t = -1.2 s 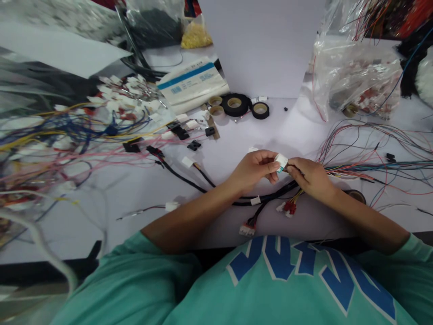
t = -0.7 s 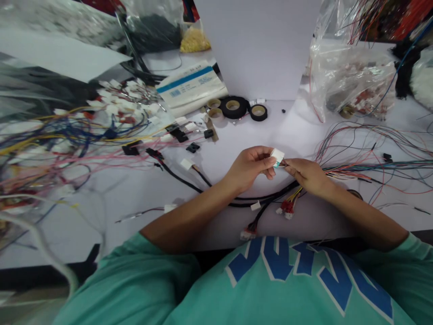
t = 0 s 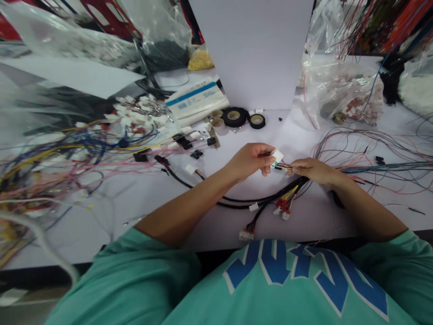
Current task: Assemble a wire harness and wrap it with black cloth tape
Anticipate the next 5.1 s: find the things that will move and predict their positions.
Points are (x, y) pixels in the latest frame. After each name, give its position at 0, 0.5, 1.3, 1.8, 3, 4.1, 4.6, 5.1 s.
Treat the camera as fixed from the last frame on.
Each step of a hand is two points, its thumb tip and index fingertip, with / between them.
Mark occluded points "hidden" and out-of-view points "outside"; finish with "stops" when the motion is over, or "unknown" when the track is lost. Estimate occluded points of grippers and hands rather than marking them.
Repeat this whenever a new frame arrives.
wire harness with connectors: (302, 180) (302, 179) (308, 176) (308, 175) stops
left hand: (278, 161)/(281, 158) (282, 148)/(285, 146) (305, 155)/(308, 157) (315, 156)/(311, 167) (320, 162)/(320, 164) (320, 157)/(314, 162) stops

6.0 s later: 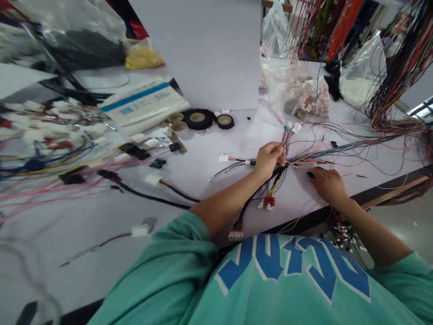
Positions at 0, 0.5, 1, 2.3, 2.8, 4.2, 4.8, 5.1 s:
black cloth tape roll: (314, 175) (291, 152) (289, 152) (284, 136) (277, 141) (293, 159) (287, 153) (280, 152)
left hand: (286, 146)/(285, 149) (283, 150)/(286, 151) (283, 155)/(288, 152) (287, 143)/(280, 145) (290, 150)/(287, 152) (288, 153)/(284, 151) (280, 144)/(278, 146) (281, 145)/(277, 150)
right hand: (313, 181)/(310, 173) (292, 156)/(292, 150) (291, 156)/(290, 151) (285, 146)/(281, 149) (287, 141)/(282, 139) (273, 146)/(280, 150) (282, 158)/(282, 149) (278, 148)/(275, 152)

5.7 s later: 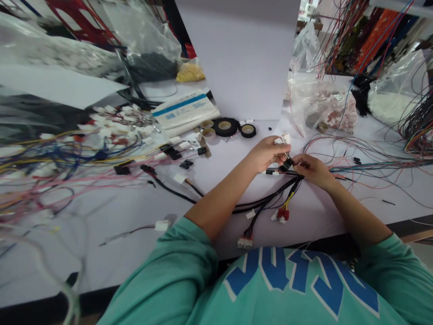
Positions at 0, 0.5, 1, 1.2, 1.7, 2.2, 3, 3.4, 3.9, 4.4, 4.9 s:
black cloth tape roll: (287, 165) (287, 165) (287, 165) (287, 165) (287, 165) (289, 169) (304, 168) (297, 172) (289, 175) (289, 180) (291, 182)
left hand: (293, 146)/(288, 146) (285, 137)/(283, 142) (286, 143)/(280, 147) (284, 145)/(279, 149) unknown
right hand: (294, 167)/(292, 165) (299, 166)/(294, 168) (299, 167)/(296, 173) (299, 168)/(298, 175) (299, 169)/(300, 175) (300, 170)/(299, 174) (298, 179)/(298, 170) (296, 160)/(293, 163) (296, 173)/(295, 175) (299, 176)/(295, 177) (300, 176)/(296, 173)

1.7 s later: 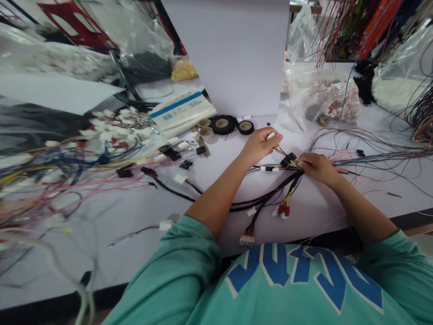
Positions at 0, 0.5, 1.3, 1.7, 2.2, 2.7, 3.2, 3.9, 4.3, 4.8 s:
black cloth tape roll: (288, 161) (289, 165) (305, 163) (297, 167) (289, 171) (290, 175) (292, 178) (304, 150) (298, 162) (291, 176)
right hand: (300, 164)/(301, 170) (300, 165)/(300, 169) (298, 174)/(298, 166) (296, 156)/(293, 158) (297, 169)/(296, 170) (299, 172)/(296, 172) (301, 171)/(297, 169) (307, 160)/(298, 159) (298, 163)/(293, 163) (303, 175)/(302, 176)

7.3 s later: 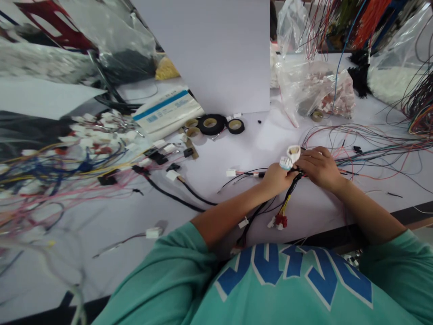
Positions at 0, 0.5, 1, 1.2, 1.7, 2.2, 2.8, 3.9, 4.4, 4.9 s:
wire harness with connectors: (298, 173) (297, 176) (297, 174) (296, 174) (298, 175) (300, 175) (295, 175) (302, 173) (301, 170) (298, 162)
black cloth tape roll: hidden hidden (284, 179) (285, 176) (285, 176) (285, 176) (303, 183) (306, 162) hidden hidden
left hand: (295, 172)/(296, 175) (298, 171)/(297, 172) (296, 171)/(296, 175) (296, 170)/(293, 174) (299, 174)/(294, 172) (297, 173)/(296, 175) (297, 170)/(296, 172) (302, 175)/(298, 174) (300, 170)/(297, 170) (300, 161)/(296, 164)
right hand: (300, 165)/(292, 165) (294, 168)/(291, 173) (303, 172)/(301, 172) (302, 175)/(297, 180) (303, 178)/(298, 182) (303, 182)/(303, 185) (300, 189)/(294, 186) (305, 172)/(299, 168) (303, 168)/(299, 166) (301, 164)/(303, 166)

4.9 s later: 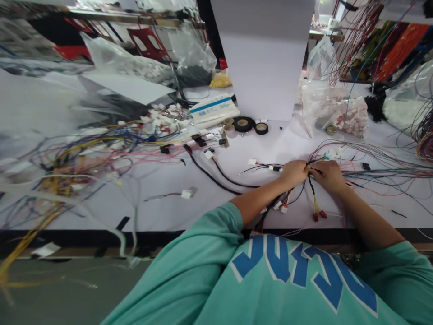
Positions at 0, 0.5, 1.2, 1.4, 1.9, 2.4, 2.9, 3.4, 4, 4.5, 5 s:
left hand: (308, 166)/(305, 170) (303, 162)/(301, 163) (303, 168)/(297, 170) (306, 162)/(298, 174) (301, 183)/(307, 164) (299, 159)/(300, 164) (298, 175)/(292, 176) (295, 166)/(294, 168) (292, 161)/(290, 163) (304, 169)/(300, 170) (286, 173)/(281, 174)
right hand: (310, 169)/(311, 173) (314, 167)/(313, 172) (311, 167)/(311, 171) (311, 167)/(311, 171) (312, 167)/(310, 170) (312, 166)/(310, 169) (302, 170)/(303, 165) (303, 168)/(302, 166) (304, 166)/(302, 167) (301, 163)/(302, 165) (302, 162)/(300, 164)

